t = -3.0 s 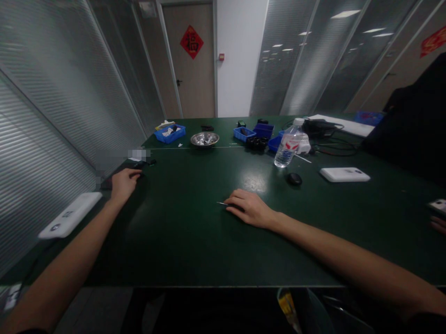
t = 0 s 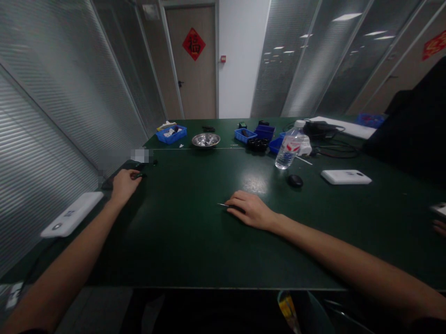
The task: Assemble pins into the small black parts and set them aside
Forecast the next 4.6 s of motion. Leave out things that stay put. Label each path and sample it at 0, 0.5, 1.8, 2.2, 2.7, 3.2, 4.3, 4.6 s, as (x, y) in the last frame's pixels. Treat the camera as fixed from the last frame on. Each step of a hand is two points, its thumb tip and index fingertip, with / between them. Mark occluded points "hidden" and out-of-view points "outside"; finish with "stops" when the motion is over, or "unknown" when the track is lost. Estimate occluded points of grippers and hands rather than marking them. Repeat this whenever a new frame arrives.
small black plastic part: hidden hidden hidden hidden hidden hidden (212, 206) (223, 215)
left hand: (141, 177)/(139, 173) (147, 175)/(146, 172) (146, 177)/(144, 178) (145, 175)/(145, 174) (145, 175)/(145, 175) (146, 176)/(144, 178) (204, 206)/(214, 207) (210, 219)/(219, 220)

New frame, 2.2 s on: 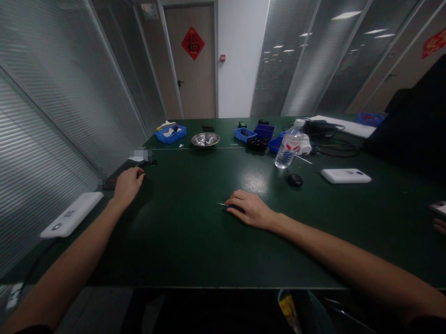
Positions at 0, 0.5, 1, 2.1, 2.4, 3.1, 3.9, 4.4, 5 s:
small black plastic part: hidden hidden hidden (212, 206) (223, 214) (219, 212) (215, 214) (217, 213) (219, 209)
left hand: (145, 175)/(145, 174) (145, 175)/(144, 175) (145, 176)/(144, 178) (203, 206)/(213, 207) (210, 218)/(219, 219) (208, 211)/(211, 217) (205, 211)/(210, 217) (204, 215)/(215, 215) (202, 213)/(220, 206)

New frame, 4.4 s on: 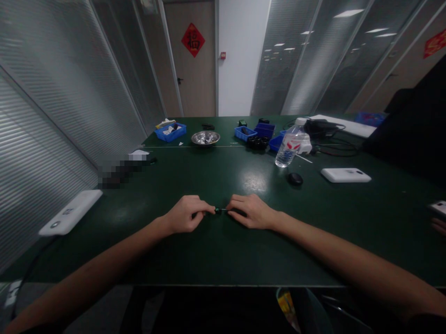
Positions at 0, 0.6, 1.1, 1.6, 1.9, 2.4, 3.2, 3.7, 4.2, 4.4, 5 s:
left hand: (203, 214)/(215, 214) (202, 211)/(221, 205) (203, 208)/(219, 202) (205, 210)/(220, 203) (212, 208)/(221, 203) (218, 213)/(220, 209) (217, 215)/(222, 210) stops

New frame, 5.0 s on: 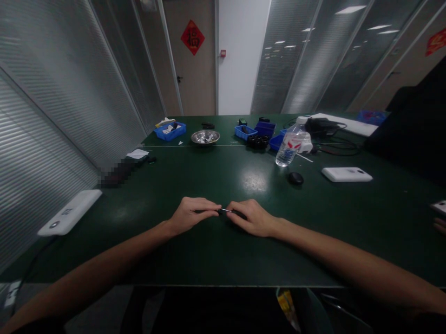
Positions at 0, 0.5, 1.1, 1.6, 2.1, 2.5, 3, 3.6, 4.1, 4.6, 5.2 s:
metal tweezers: (229, 212) (228, 214) (228, 216) (228, 213) (229, 214) (229, 210) (227, 210) (227, 210) (230, 201) stops
left hand: (216, 216)/(223, 207) (217, 219)/(225, 211) (219, 220)/(226, 213) (220, 215)/(225, 210) (220, 219)/(229, 212) (220, 219)/(229, 205) (216, 208)/(223, 204) (210, 204)/(217, 196) (211, 205)/(214, 190) (211, 205)/(216, 193) (216, 206)/(220, 206)
right hand: (229, 217)/(227, 216) (229, 218)/(228, 218) (229, 221)/(227, 221) (228, 216)/(227, 220) (228, 219)/(228, 220) (229, 214)/(228, 213) (229, 214)/(227, 210) (229, 214)/(227, 210) (234, 205)/(233, 203) stops

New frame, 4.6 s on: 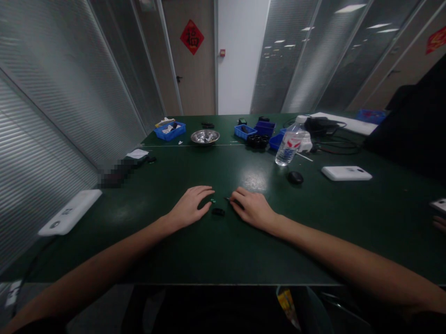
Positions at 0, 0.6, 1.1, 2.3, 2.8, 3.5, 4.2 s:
small black plastic part: (219, 212) (219, 212) (221, 212) (174, 177) (147, 175) (147, 175) hidden
left hand: (211, 204)/(216, 192) (216, 205)/(220, 205) (219, 211)/(224, 209) (170, 179)/(173, 175) (145, 176)/(146, 175) stops

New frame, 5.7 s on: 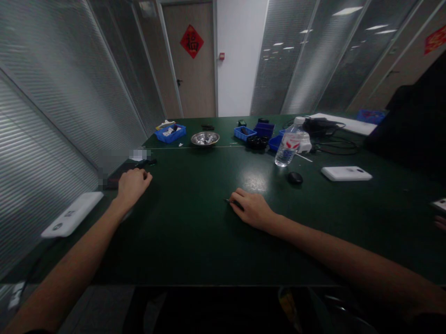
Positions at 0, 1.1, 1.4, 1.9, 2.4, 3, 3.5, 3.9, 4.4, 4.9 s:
small black plastic part: hidden (214, 205) (228, 216) (220, 204) (221, 204) (222, 206) stops
left hand: (152, 174)/(146, 179) (212, 208)/(215, 207) (225, 218)/(230, 218) (217, 207)/(219, 203) (218, 208)/(221, 203) (219, 209)/(222, 204) stops

